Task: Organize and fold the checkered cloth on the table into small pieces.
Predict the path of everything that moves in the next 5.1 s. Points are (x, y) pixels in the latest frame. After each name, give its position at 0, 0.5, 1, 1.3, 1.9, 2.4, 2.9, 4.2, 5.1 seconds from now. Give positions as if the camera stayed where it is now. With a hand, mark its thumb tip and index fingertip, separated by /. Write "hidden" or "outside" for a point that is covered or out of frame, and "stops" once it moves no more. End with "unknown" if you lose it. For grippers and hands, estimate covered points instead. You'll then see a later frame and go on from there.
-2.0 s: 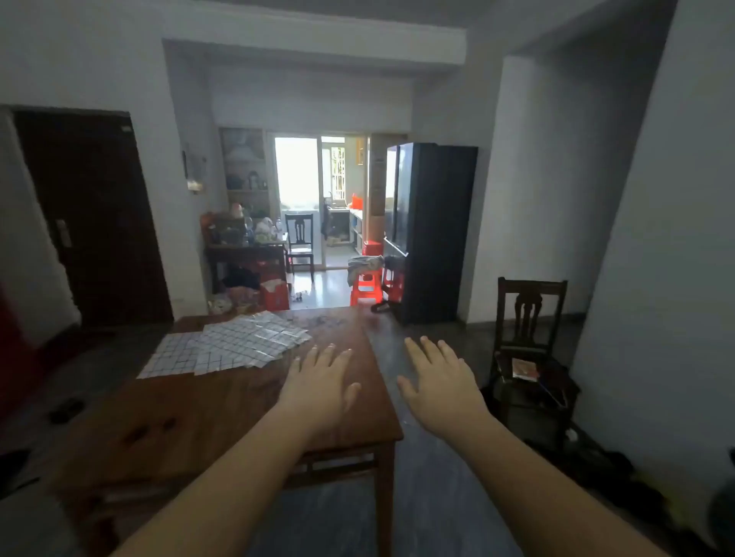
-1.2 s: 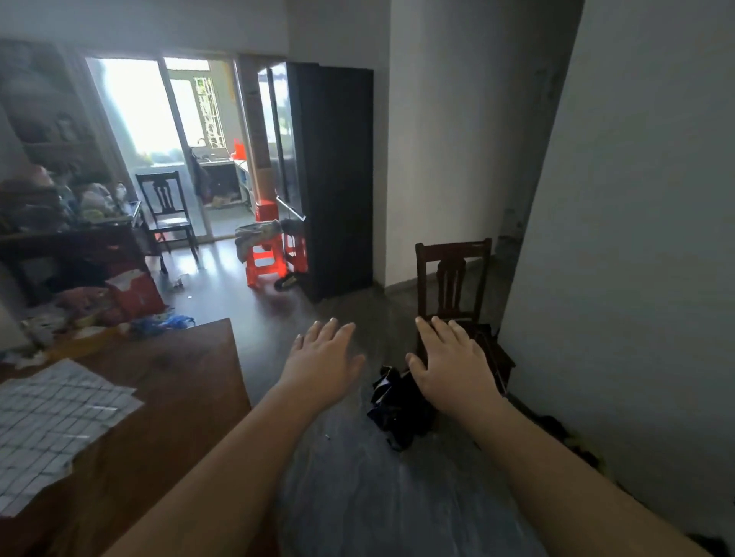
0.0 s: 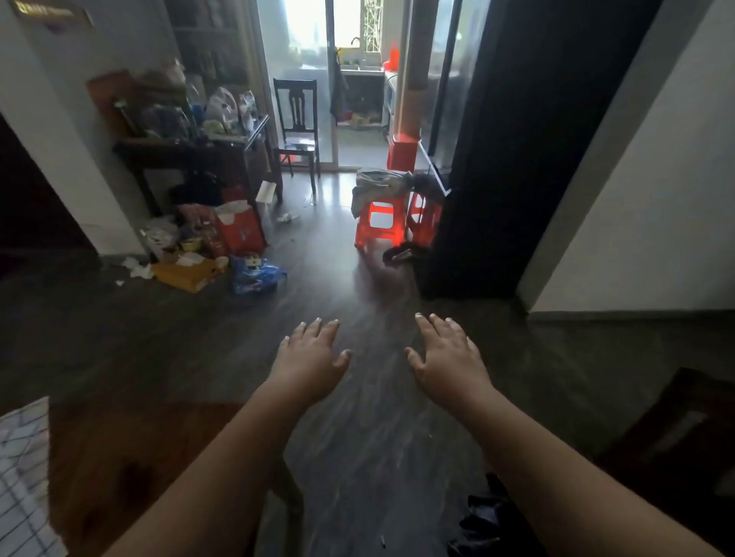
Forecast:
white checkered cloth: (21, 511) (21, 511) (21, 511) (21, 511) (21, 511) (21, 511) outside outside outside
left hand: (349, 348)/(334, 315) (306, 243)/(290, 230) (215, 219)/(195, 214) (131, 219)/(106, 216) outside (5, 367)/outside outside (47, 446)/(27, 467) (81, 397)/(77, 399)
right hand: (408, 345)/(421, 311) (341, 235)/(344, 216) (244, 204)/(239, 190) (158, 198)/(150, 184) outside outside outside outside outside

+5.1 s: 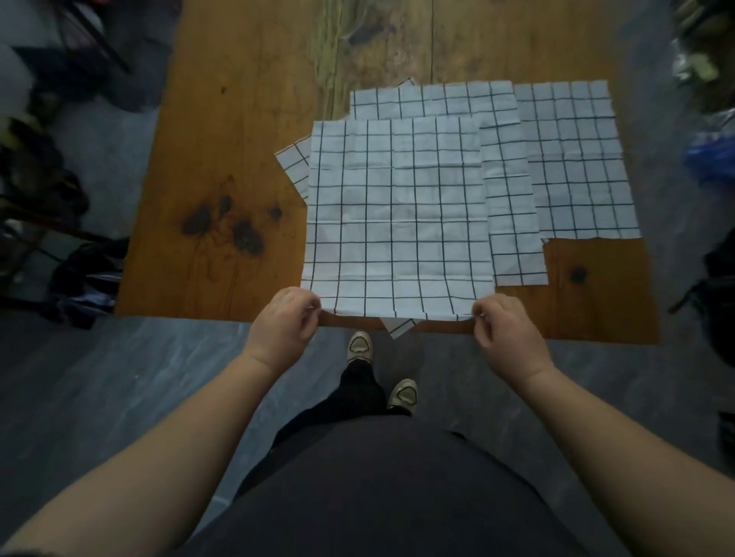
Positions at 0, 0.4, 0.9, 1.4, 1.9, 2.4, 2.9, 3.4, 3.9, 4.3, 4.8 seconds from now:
white checkered cloth: (397, 218) (395, 206) (394, 178) (397, 179) (394, 174) (395, 176) (399, 175) (399, 176) (398, 175) (398, 178) (395, 170)
left hand: (314, 312)/(318, 310) (306, 259)/(306, 246) (322, 127)/(324, 131) (331, 136)/(330, 112) (346, 239)/(346, 205) (329, 249)/(324, 218) (392, 257)/(392, 223) (330, 250)/(324, 219) (385, 229)/(389, 224) (380, 231)/(384, 227) (379, 211)/(377, 211)
right hand: (478, 321)/(472, 319) (490, 269)/(486, 250) (484, 140)/(480, 143) (473, 152)/(482, 132) (399, 254)/(401, 224) (438, 258)/(442, 229) (396, 254)/(401, 226) (467, 258)/(475, 232) (416, 236)/(415, 234) (422, 231)/(415, 229) (420, 222)/(419, 222)

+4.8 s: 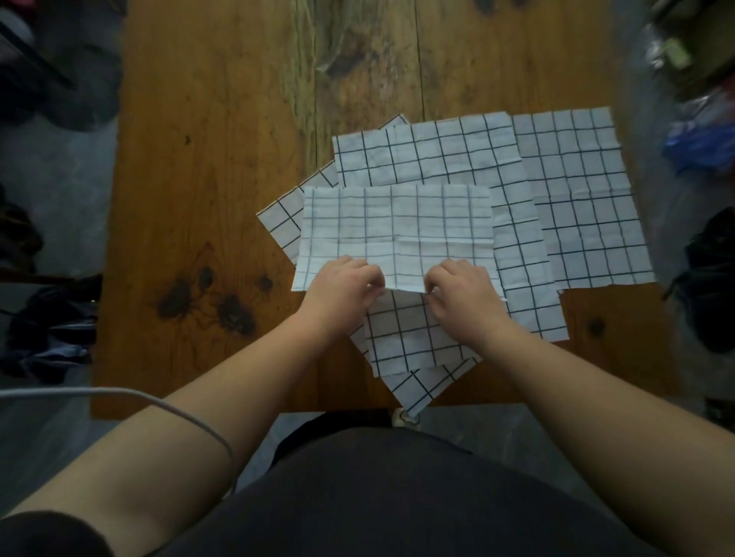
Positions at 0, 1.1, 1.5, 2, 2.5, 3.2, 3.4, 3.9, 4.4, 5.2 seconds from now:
white checkered cloth: (397, 238) (487, 462) (467, 418) (469, 452) (461, 399) (537, 427) (562, 445) (530, 474) (464, 430) (276, 377)
left hand: (384, 285)/(381, 283) (524, 387)/(501, 360) (450, 364)/(431, 345) (517, 407)/(487, 380) (375, 368)/(367, 348) (518, 372)/(545, 295) (568, 393)/(568, 363) (533, 425)/(534, 432) (366, 418)/(376, 412) (195, 320)/(201, 320)
right hand: (429, 291)/(427, 291) (601, 405)/(577, 388) (648, 359)/(625, 347) (520, 400)/(503, 382) (568, 334)/(549, 329) (603, 367)/(576, 339) (625, 391)/(614, 383) (590, 422)/(572, 432) (550, 372)/(524, 369) (349, 313)/(340, 324)

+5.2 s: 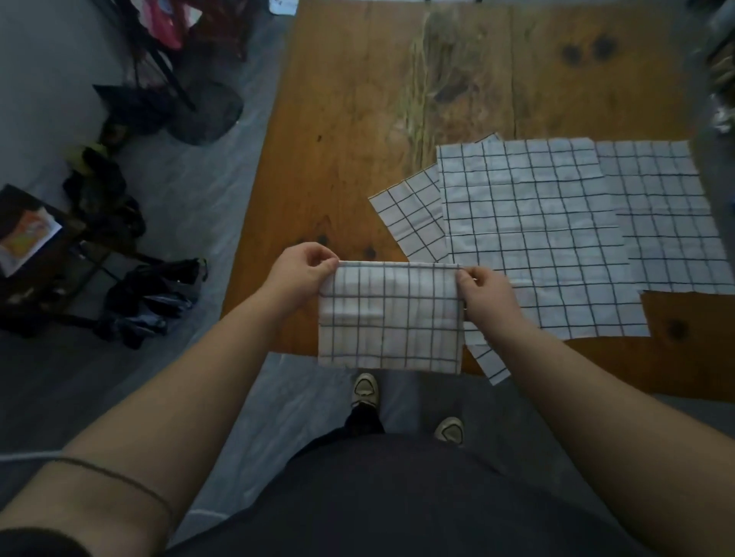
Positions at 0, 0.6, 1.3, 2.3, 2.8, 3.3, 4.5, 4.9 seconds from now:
white checkered cloth: (392, 316) (374, 305) (375, 308) (375, 307) (372, 313) (349, 270) (349, 280) (367, 300)
left hand: (337, 258)/(340, 259) (369, 297)/(371, 261) (341, 293)/(335, 260) (351, 296)/(357, 267) (373, 279)/(370, 275) (334, 248)/(341, 237) (304, 264)/(313, 259) (314, 260)/(327, 264)
right hand: (459, 270)/(449, 279) (379, 297)/(383, 266) (413, 291)/(424, 262) (407, 325)/(409, 300) (389, 333)/(387, 307) (374, 294)/(389, 262) (394, 282)/(390, 267) (419, 289)/(410, 285)

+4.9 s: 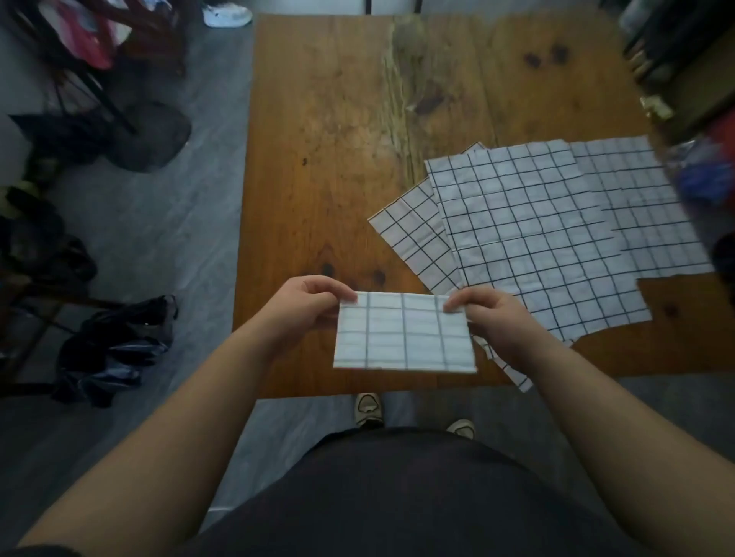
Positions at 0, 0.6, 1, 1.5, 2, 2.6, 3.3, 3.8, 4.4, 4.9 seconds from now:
white checkered cloth: (404, 332) (381, 316) (393, 318) (395, 329) (363, 286) (394, 327) (379, 301) (384, 328) (394, 314) (393, 325)
left hand: (341, 298)/(356, 300) (386, 295)/(396, 280) (395, 284)/(397, 279) (400, 287)/(403, 287) (334, 237)/(337, 239) (394, 280)/(397, 280) (384, 280)/(390, 278) (400, 294)/(397, 295) (380, 283)/(389, 283) (399, 295)/(404, 297)
right hand: (453, 312)/(447, 310) (406, 296)/(400, 277) (404, 288)/(401, 290) (402, 296)/(394, 302) (440, 300)/(432, 307) (407, 299)/(401, 310) (398, 296)/(393, 262) (397, 306)/(389, 318) (422, 304)/(408, 308) (408, 292)/(399, 298)

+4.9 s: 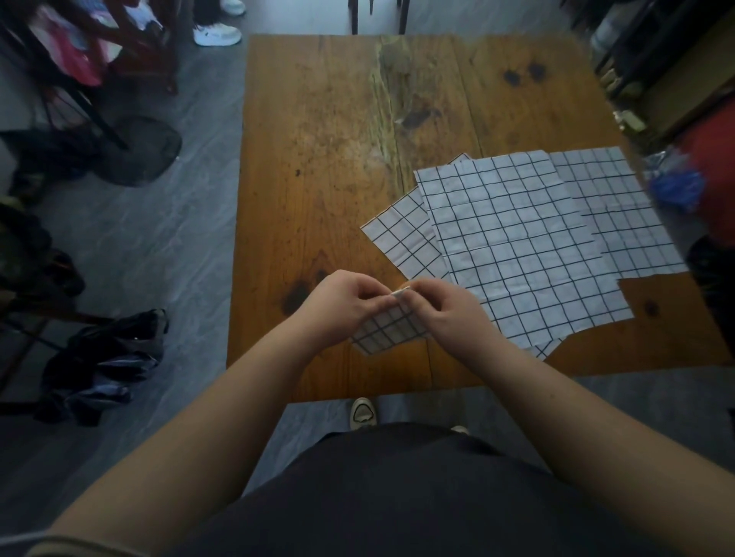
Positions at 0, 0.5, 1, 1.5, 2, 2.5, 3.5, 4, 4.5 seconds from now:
white checkered cloth: (389, 325) (392, 311) (387, 308) (395, 324) (401, 325) (405, 349) (395, 334) (405, 349) (436, 372)
left hand: (395, 296)/(400, 298) (348, 277)/(358, 281) (367, 298)/(355, 265) (372, 300)/(377, 291) (374, 306)/(378, 305) (404, 318)/(404, 316) (378, 299)/(379, 301) (394, 313)/(397, 318) (418, 336)/(420, 330)
right hand: (403, 293)/(395, 299) (422, 269)/(408, 281) (437, 279)/(424, 284) (429, 304)/(422, 299) (431, 309)/(430, 308) (405, 318)/(399, 319) (419, 297)/(415, 304) (420, 304)/(419, 317) (433, 328)/(437, 336)

